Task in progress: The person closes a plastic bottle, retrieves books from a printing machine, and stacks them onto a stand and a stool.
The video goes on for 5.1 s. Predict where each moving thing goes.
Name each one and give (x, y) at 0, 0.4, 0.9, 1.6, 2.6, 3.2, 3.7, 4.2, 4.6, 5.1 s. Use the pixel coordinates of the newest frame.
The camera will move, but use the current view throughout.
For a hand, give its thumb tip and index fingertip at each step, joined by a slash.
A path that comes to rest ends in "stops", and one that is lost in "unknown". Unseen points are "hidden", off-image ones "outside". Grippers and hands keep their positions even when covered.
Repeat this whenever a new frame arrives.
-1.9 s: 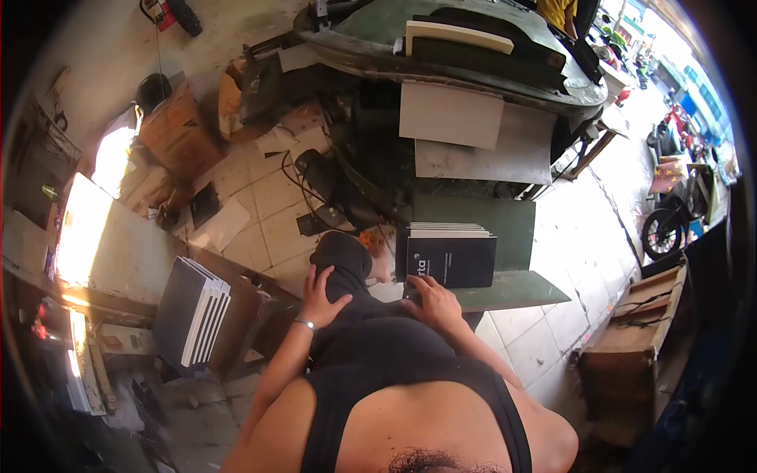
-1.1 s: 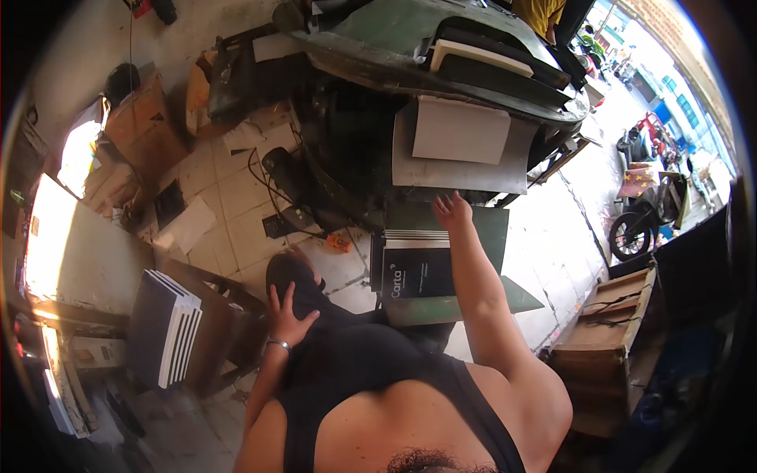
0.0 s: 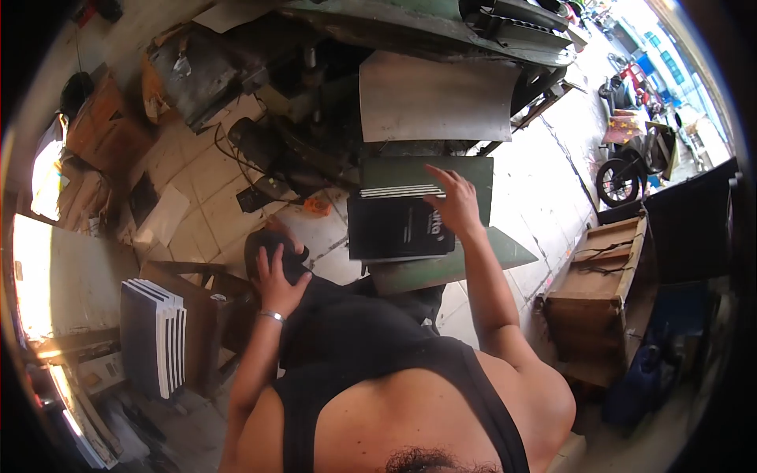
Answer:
stack of black Carta books: (400, 222) (399, 225) (405, 225) (400, 226) (89, 302) (111, 342) stops
black Carta book: (400, 227) (411, 221) (369, 201) (350, 209) hidden hidden hidden hidden hidden hidden
black Carta book: hidden hidden (278, 13) (278, 13) (278, 13) (278, 13) (278, 13) (412, 212) stops
left hand: (308, 278)/(279, 245) (367, 231)/(334, 198) (377, 234)/(346, 205) (371, 220)/(376, 217) (96, 363)/(63, 362) (136, 394)/(117, 392) (141, 422)/(110, 398) (243, 313)/(220, 288) unknown
right hand: (428, 198)/(433, 168) (435, 222)/(461, 197) (441, 222)/(446, 196) (441, 216)/(433, 211) (129, 239)/(80, 180) (131, 290)/(108, 300) (271, 278)/(260, 241) (394, 232)/(397, 207) (394, 251)/(392, 243) (397, 248)/(400, 240)

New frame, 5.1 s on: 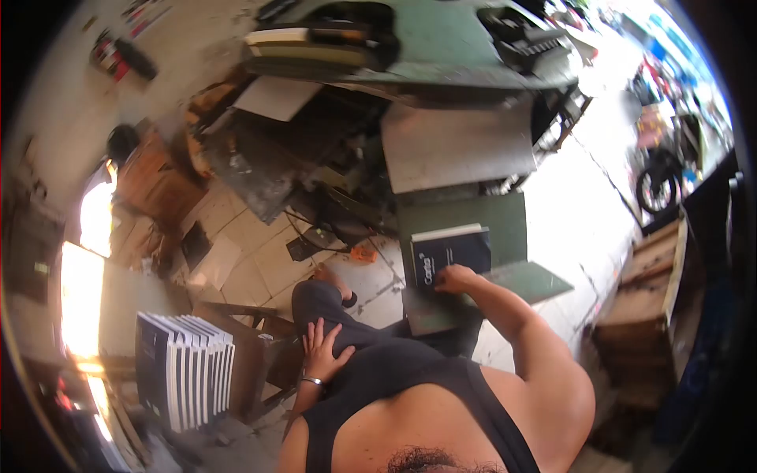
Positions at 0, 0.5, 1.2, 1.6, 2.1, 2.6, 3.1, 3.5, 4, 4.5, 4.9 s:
black Carta book: (451, 254) (449, 254) (422, 264) (422, 264) (422, 264) (422, 264) (422, 264) hidden hidden hidden hidden
black Carta book: (290, 77) (290, 77) (290, 77) (290, 77) (369, 94) (424, 98) (393, 200) (419, 259) stops
right hand: (436, 291)/(440, 284) (479, 265)/(493, 253) (457, 213)/(469, 199) (394, 114)/(399, 110) (412, 83)/(406, 74) (452, 87)/(441, 82) (440, 196)/(442, 184) (426, 261)/(422, 231) (458, 252)/(482, 240) (464, 255)/(470, 246) (455, 262)/(466, 253)

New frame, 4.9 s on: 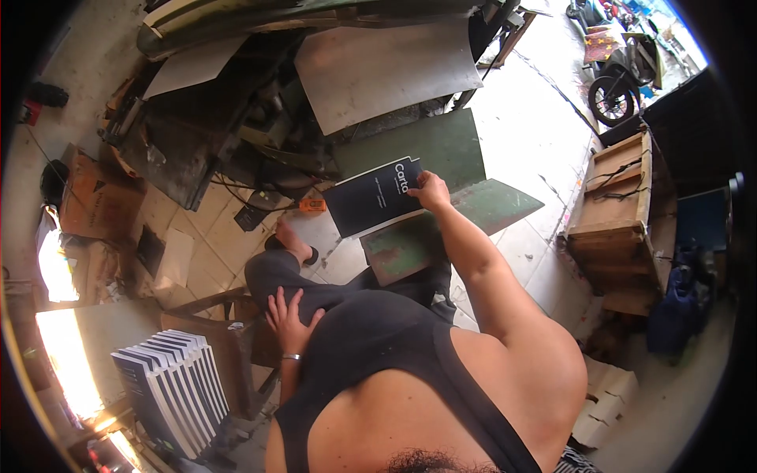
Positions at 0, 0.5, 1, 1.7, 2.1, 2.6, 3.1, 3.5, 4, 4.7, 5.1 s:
black Carta book: (195, 59) (195, 59) (195, 59) (318, 28) (342, 18) (364, 86) (380, 204) (373, 205) stops
right hand: (409, 193)/(419, 182) (411, 192)/(424, 184) (409, 185)/(423, 175) (344, 41)/(335, 35) (371, 5)/outside (396, 98)/(393, 98) (411, 195)/(446, 165) (413, 209)/(437, 163) stops

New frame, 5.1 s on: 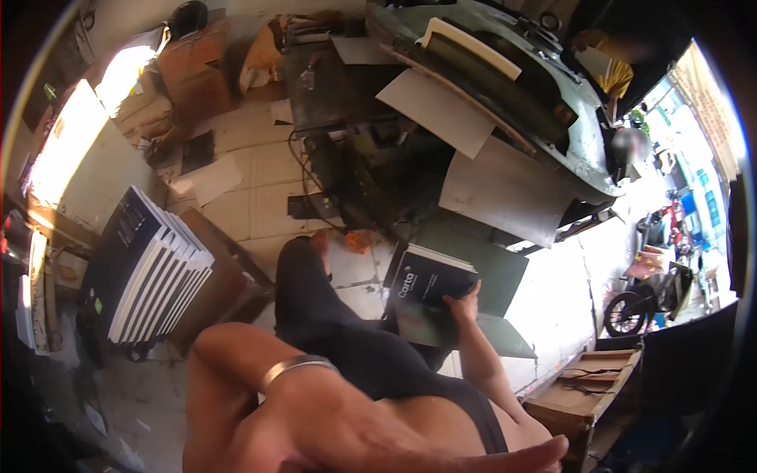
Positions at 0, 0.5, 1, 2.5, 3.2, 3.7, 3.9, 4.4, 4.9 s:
black Carta book: (445, 95) (445, 95) (480, 131) (431, 272) (433, 275) (427, 274) (427, 274) (427, 275) (422, 260)
left hand: (318, 254)/(543, 369) (205, 278)/(329, 286) (330, 336)/(321, 297) (327, 332)/(319, 295) unknown
right hand: (445, 299)/(483, 279) (469, 228)/(482, 216) (506, 132)/(502, 118) (455, 276)/(474, 251) (445, 291)/(480, 274) (444, 292)/(478, 272) (444, 291)/(477, 272) (445, 291)/(478, 271) (471, 187)/(482, 178)

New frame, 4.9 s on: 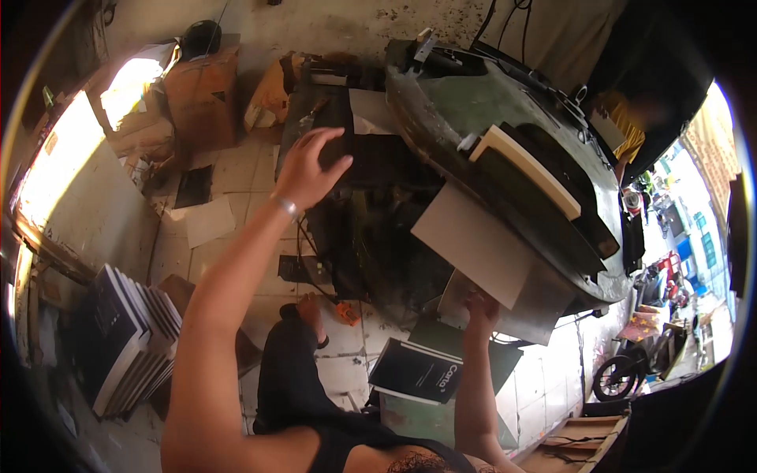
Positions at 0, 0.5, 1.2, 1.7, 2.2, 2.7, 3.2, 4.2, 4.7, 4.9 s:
black Carta book: (487, 225) (516, 260) (521, 283) (460, 360) (429, 381) (423, 379) stops
black Carta book: hidden hidden hidden hidden (445, 214) (445, 214) (445, 214) (445, 214) (520, 266) (535, 280)
left hand: (348, 161)/(340, 130) (378, 134)/(361, 110) (371, 169)/(364, 136) (309, 392)/(306, 364) (312, 383)/(307, 362) (310, 381)/(306, 362) stops
right hand: (476, 296)/(489, 283) (514, 287)/(507, 269) (521, 299)/(516, 285) (459, 380)/(464, 382) (439, 396)/(469, 386) (434, 395)/(464, 385) (440, 389)/(480, 375) (455, 267)/(459, 260) (520, 229)/(517, 218) (533, 231)/(530, 217)

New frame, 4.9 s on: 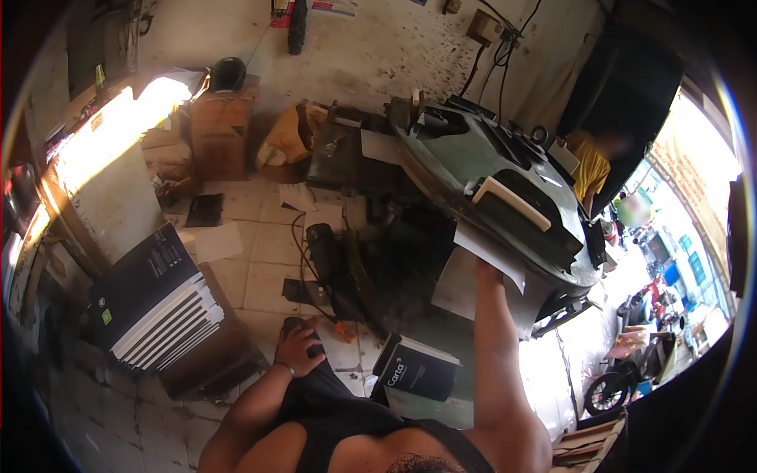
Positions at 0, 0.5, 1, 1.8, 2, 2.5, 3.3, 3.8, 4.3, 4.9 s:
black Carta book: (496, 240) (511, 258) (485, 303) (448, 345) (429, 361) (425, 370) (419, 368) stops
black Carta book: hidden hidden hidden hidden (405, 172) (405, 172) (405, 172) (405, 172) (489, 234) (514, 255)
right hand: (501, 237)/(499, 228) (517, 257)/(515, 246) (484, 320)/(485, 320) (457, 343)/(454, 326) (445, 366)/(462, 343) (439, 384)/(471, 370) (438, 379)/(470, 363) (461, 280)/(461, 275) (491, 237)/(487, 226) (511, 245)/(507, 238)

